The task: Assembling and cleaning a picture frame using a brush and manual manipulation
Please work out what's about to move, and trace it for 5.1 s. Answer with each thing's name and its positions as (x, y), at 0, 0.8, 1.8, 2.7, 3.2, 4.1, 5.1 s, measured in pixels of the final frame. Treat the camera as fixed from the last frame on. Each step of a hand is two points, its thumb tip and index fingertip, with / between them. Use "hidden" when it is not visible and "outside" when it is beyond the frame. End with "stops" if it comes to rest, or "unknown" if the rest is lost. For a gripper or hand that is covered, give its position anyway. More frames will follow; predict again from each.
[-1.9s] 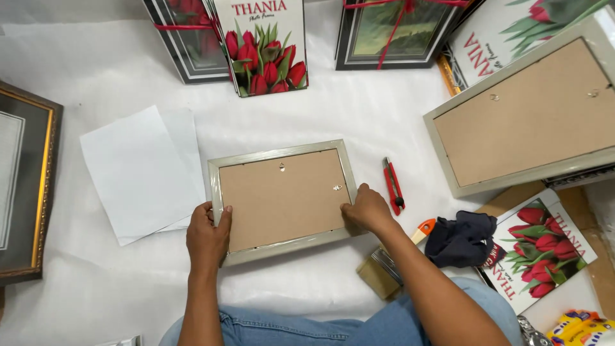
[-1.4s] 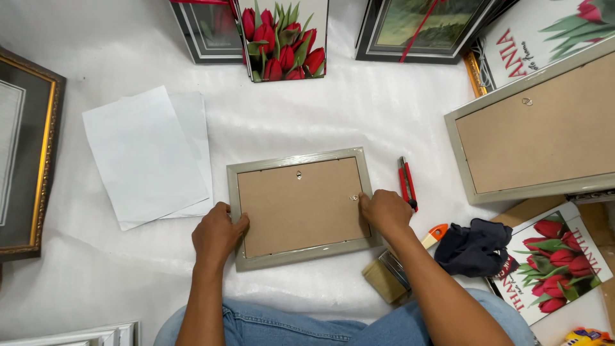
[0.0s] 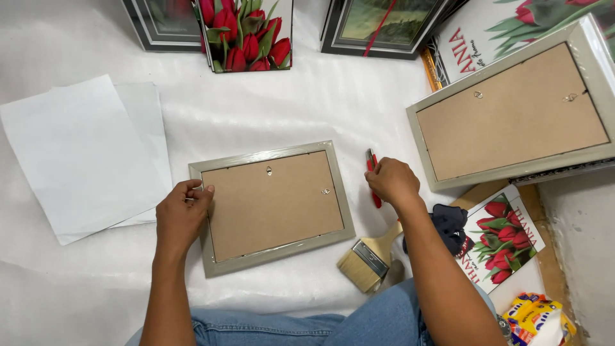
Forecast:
red utility knife: (373, 177) (336, 174) (343, 189) (344, 189) (346, 176) (341, 199) (277, 202)
left hand: (213, 191)/(202, 188) (279, 212)/(263, 187) (286, 220)/(287, 199) (287, 227)/(286, 200) (288, 234)/(284, 200) (236, 192)/(220, 174) (268, 209)/(274, 188)
right hand: (373, 176)/(377, 178) (344, 181)/(344, 177) (334, 192)/(348, 193) (325, 189)/(345, 197) (345, 183)/(351, 179) (350, 217)/(344, 194) (273, 222)/(274, 190)

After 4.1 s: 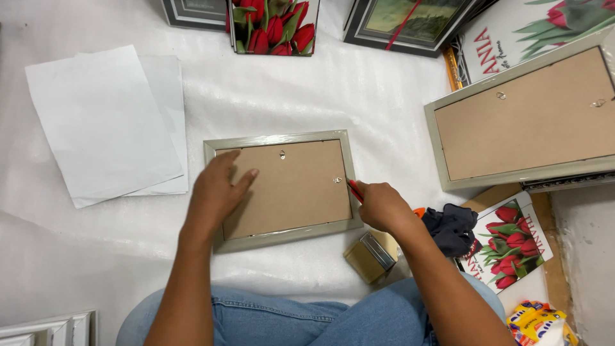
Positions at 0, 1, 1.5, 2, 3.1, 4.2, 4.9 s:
red utility knife: (357, 191) (264, 179) (202, 163) (221, 243) (293, 292) (328, 304) (406, 230)
left hand: (255, 173)/(239, 154) (283, 194)/(291, 173) (207, 158)/(196, 151) (210, 218)/(200, 206) (246, 251)/(222, 245) (216, 226)/(188, 211) (206, 190)/(184, 187)
right hand: (365, 210)/(359, 187) (291, 206)/(293, 174) (300, 206)/(299, 191) (310, 211)/(309, 190) (252, 275)/(241, 243) (327, 219)/(318, 218) (396, 181)/(396, 177)

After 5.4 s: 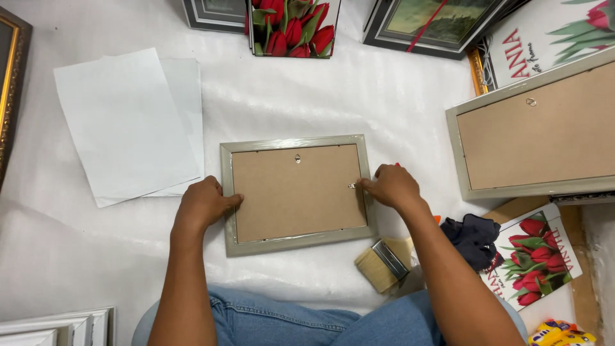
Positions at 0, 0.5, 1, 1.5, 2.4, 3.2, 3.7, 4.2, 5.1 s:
brown backing board: (299, 192) (297, 194) (299, 194) (298, 195) (299, 192) (299, 193) (299, 193) (301, 192) (281, 153)
left hand: (243, 201)/(221, 203) (237, 202)/(220, 202) (240, 200)/(220, 202) (230, 193)/(221, 203) (230, 194)/(220, 199) (231, 193)/(223, 201) (230, 192)/(223, 200) (230, 193)/(222, 205) (215, 161)/(219, 158)
right hand: (365, 183)/(379, 180) (362, 185)/(373, 187) (365, 185)/(375, 185) (361, 188)/(360, 194) (357, 190)/(356, 192) (354, 186)/(361, 183) (357, 182)/(358, 181) (357, 173)/(358, 171) (361, 159)/(357, 157)

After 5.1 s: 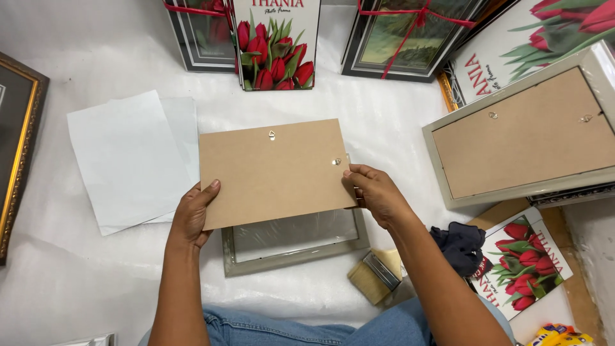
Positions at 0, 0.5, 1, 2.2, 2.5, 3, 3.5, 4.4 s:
grey-beige picture frame: (292, 219) (292, 219) (292, 219) (292, 219) (292, 219) (293, 210) (299, 211) (309, 209)
brown backing board: (275, 173) (280, 183) (341, 104) (167, 117) (158, 114) stops
clear plastic sheet: (294, 236) (294, 236) (294, 236) (294, 236) (294, 236) (294, 236) (294, 236) (316, 209)
left hand: (215, 184)/(219, 182) (213, 186)/(219, 185) (196, 176)/(214, 165) (147, 174)/(173, 175) (163, 164)/(180, 168) (243, 184)/(232, 175) (350, 236)/(336, 210) (347, 217)/(336, 218)
right hand: (346, 172)/(343, 172) (349, 178)/(346, 182) (401, 146)/(396, 153) (220, 111)/(216, 118) (218, 107)/(219, 111) (366, 174)/(368, 169) (379, 186)/(381, 180) (385, 177)/(383, 171)

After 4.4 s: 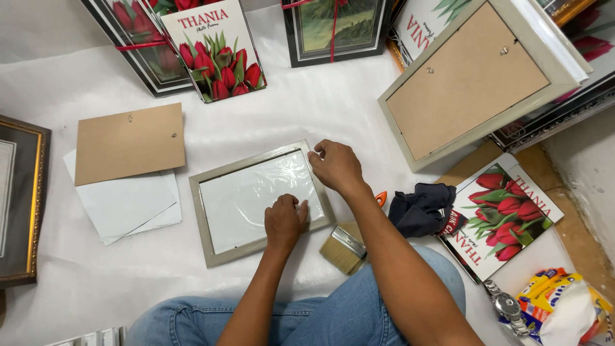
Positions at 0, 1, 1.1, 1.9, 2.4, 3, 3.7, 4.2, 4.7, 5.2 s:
grey-beige picture frame: (260, 201) (259, 199) (258, 201) (257, 198) (257, 192) (260, 192) (260, 183) (257, 186) stops
clear plastic sheet: (261, 200) (274, 200) (274, 203) (257, 272) stops
white paper insert: (258, 200) (258, 200) (258, 200) (258, 200) (258, 200) (258, 200) (258, 200) (258, 200) (256, 187) (239, 173)
left hand: (304, 202)/(295, 205) (251, 198)/(252, 190) (257, 210)/(258, 203) (195, 220)/(183, 225) (196, 211)/(192, 214) (200, 214)/(196, 214) (203, 211)/(199, 206) (204, 210)/(189, 202) (204, 208)/(188, 201) (203, 202)/(191, 192)
right hand: (313, 157)/(319, 153) (311, 157)/(316, 152) (309, 157)/(315, 153) (312, 186)/(324, 181) (308, 184)/(322, 182) (315, 183)/(327, 177) (311, 182)/(325, 172) (297, 188)/(304, 171) (291, 193)/(300, 175) (283, 176)/(278, 167)

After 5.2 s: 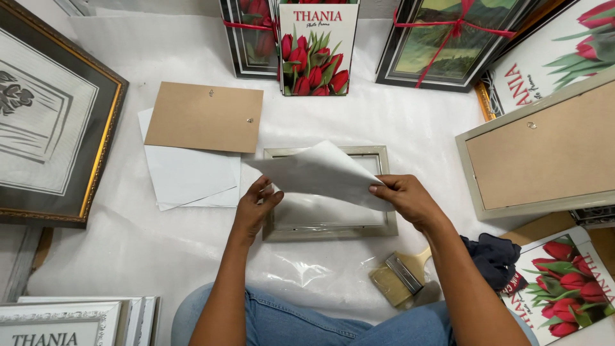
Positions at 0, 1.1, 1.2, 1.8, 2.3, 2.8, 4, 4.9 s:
paintbrush with orange-tipped handle: (406, 272) (406, 272) (406, 272) (406, 272) (414, 279) (429, 258) (431, 167) (406, 174)
white paper insert: (325, 175) (181, 207) (184, 205) (177, 198) (183, 208) stops
left hand: (287, 195)/(269, 181) (184, 247)/(166, 249) (188, 247)/(168, 248) (189, 227)/(166, 241) (264, 217)/(247, 203) (275, 223)/(251, 206) (354, 303)/(350, 262) (354, 301)/(352, 259)
right hand: (375, 191)/(368, 181) (389, 184)/(394, 174) (391, 186)/(395, 176) (395, 188)/(399, 178) (430, 230)/(436, 241) (436, 214)/(452, 225) (447, 162)/(439, 163) (417, 163)/(410, 170)

